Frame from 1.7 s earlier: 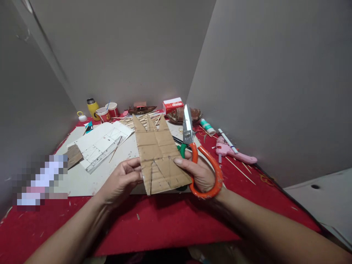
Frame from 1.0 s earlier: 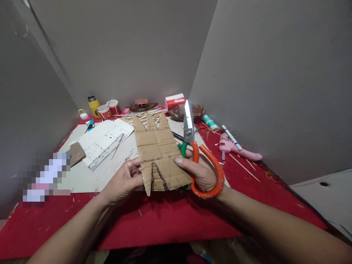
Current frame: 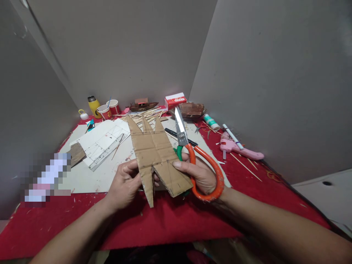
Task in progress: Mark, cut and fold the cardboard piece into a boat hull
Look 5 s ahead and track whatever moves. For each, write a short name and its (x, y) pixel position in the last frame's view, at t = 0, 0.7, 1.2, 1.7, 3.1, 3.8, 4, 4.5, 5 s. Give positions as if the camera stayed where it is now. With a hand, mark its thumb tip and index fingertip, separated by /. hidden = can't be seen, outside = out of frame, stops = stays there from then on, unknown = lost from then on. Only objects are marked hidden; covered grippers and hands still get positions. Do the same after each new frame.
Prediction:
brown cardboard piece with pointed flaps: (154, 155) (153, 157) (154, 155) (109, 128) (119, 131) (116, 132) (117, 132) (117, 132) (120, 133)
scissors with orange and green handles: (188, 151) (187, 152) (190, 152) (183, 182) (167, 182) (169, 184) stops
left hand: (155, 173)/(156, 173) (153, 177)/(153, 185) (142, 169)/(149, 165) (109, 141)/(106, 142) (118, 147)/(115, 147) (118, 147)/(117, 149) (118, 147)/(118, 146) (117, 149)/(118, 147) (119, 147)/(121, 140)
right hand: (172, 163)/(167, 160) (174, 165)/(165, 162) (173, 164)/(173, 158) (178, 203)/(180, 194) (164, 195)/(168, 197) (161, 191)/(173, 197) (162, 194)/(174, 197) (162, 192)/(173, 196) (163, 191)/(175, 195)

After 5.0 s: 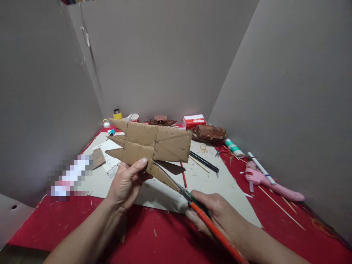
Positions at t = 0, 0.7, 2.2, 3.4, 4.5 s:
left hand: (148, 158)/(148, 151) (147, 160)/(146, 152) (142, 157)/(140, 158) (144, 160)/(148, 149) (143, 159)/(147, 150)
right hand: (184, 211)/(197, 219) (186, 212)/(200, 221) (193, 209)/(205, 215) (196, 219)/(209, 230) (194, 220)/(204, 225)

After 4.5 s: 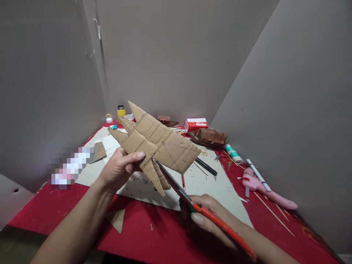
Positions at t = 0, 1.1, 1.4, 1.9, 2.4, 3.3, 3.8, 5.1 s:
brown cardboard piece with pointed flaps: (153, 143) (154, 145) (156, 145) (156, 146) (154, 145) (146, 134) (126, 131) (131, 133)
scissors with orange and green handles: (193, 205) (196, 206) (200, 207) (194, 209) (199, 212) (197, 208) (192, 197) (212, 196)
left hand: (147, 153)/(151, 146) (148, 156)/(148, 153) (148, 157)/(150, 153) (147, 158)/(152, 147) (148, 161)/(153, 147) (144, 151)/(145, 148) (132, 142)/(130, 146) (133, 146)/(130, 150)
right hand: (192, 216)/(200, 222) (196, 211)/(204, 233) (202, 208)/(206, 241) (189, 220)/(200, 226) (199, 218)/(211, 238) (206, 218)/(200, 232) (188, 206)/(197, 211) (213, 207)/(209, 213)

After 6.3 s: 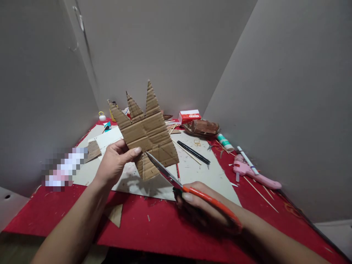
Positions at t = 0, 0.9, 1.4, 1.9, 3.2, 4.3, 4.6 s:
brown cardboard piece with pointed flaps: (146, 136) (118, 128) (128, 131) (133, 134) (137, 139) stops
left hand: (143, 150)/(142, 141) (126, 138)/(122, 132) (137, 146)/(132, 137) (142, 151)/(137, 144) (144, 150)/(142, 149) stops
right hand: (183, 194)/(183, 211) (182, 200)/(191, 204) (173, 197)/(183, 202) (173, 193)/(183, 200) (177, 196)/(191, 207) (174, 196)/(187, 206) (173, 196)/(185, 207)

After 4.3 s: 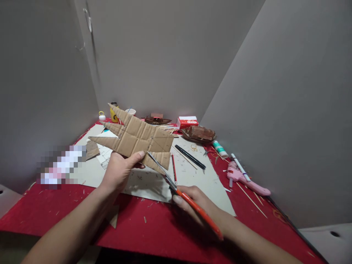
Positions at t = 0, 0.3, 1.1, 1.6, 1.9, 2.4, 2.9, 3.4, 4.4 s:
brown cardboard piece with pointed flaps: (140, 139) (141, 140) (141, 138) (142, 138) (143, 138) (138, 133) (160, 149) (166, 155) (160, 155)
scissors with orange and green handles: (177, 191) (176, 192) (175, 193) (176, 193) (176, 194) (185, 176) (190, 181) (198, 173) (205, 166)
left hand: (147, 151)/(143, 151) (148, 152)/(144, 150) (146, 152)/(133, 162) (148, 152)/(142, 153) (146, 154)/(141, 153) (139, 149)/(137, 137) (162, 165)/(162, 159) (164, 167)/(163, 165) (158, 166)/(158, 161)
right hand: (172, 197)/(183, 208) (171, 197)/(181, 208) (167, 202)/(177, 207) (169, 198)/(177, 207) (167, 203)/(178, 208) (179, 180)/(182, 193) (179, 179)/(174, 190) (186, 176)/(186, 181) (183, 179)/(187, 174)

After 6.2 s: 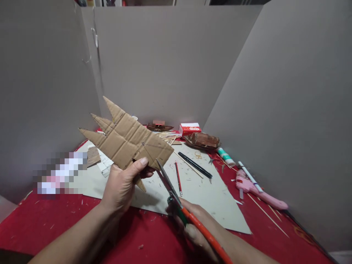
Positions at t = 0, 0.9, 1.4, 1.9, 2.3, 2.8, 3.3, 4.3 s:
brown cardboard piece with pointed flaps: (131, 141) (134, 144) (134, 145) (136, 144) (137, 146) (135, 145) (136, 146) (138, 148)
left hand: (149, 158)/(146, 156) (151, 161)/(149, 157) (151, 161)/(149, 159) (153, 161)/(151, 160) (157, 166)/(155, 164) (156, 165)/(153, 163) (158, 167)/(156, 167) (157, 167)/(155, 167)
right hand: (186, 228)/(174, 221) (180, 223)/(180, 224) (180, 220)/(181, 224) (179, 219)/(184, 226) (187, 220)/(177, 226) (182, 219)/(176, 222) (181, 218)/(179, 224) (180, 215)/(185, 227)

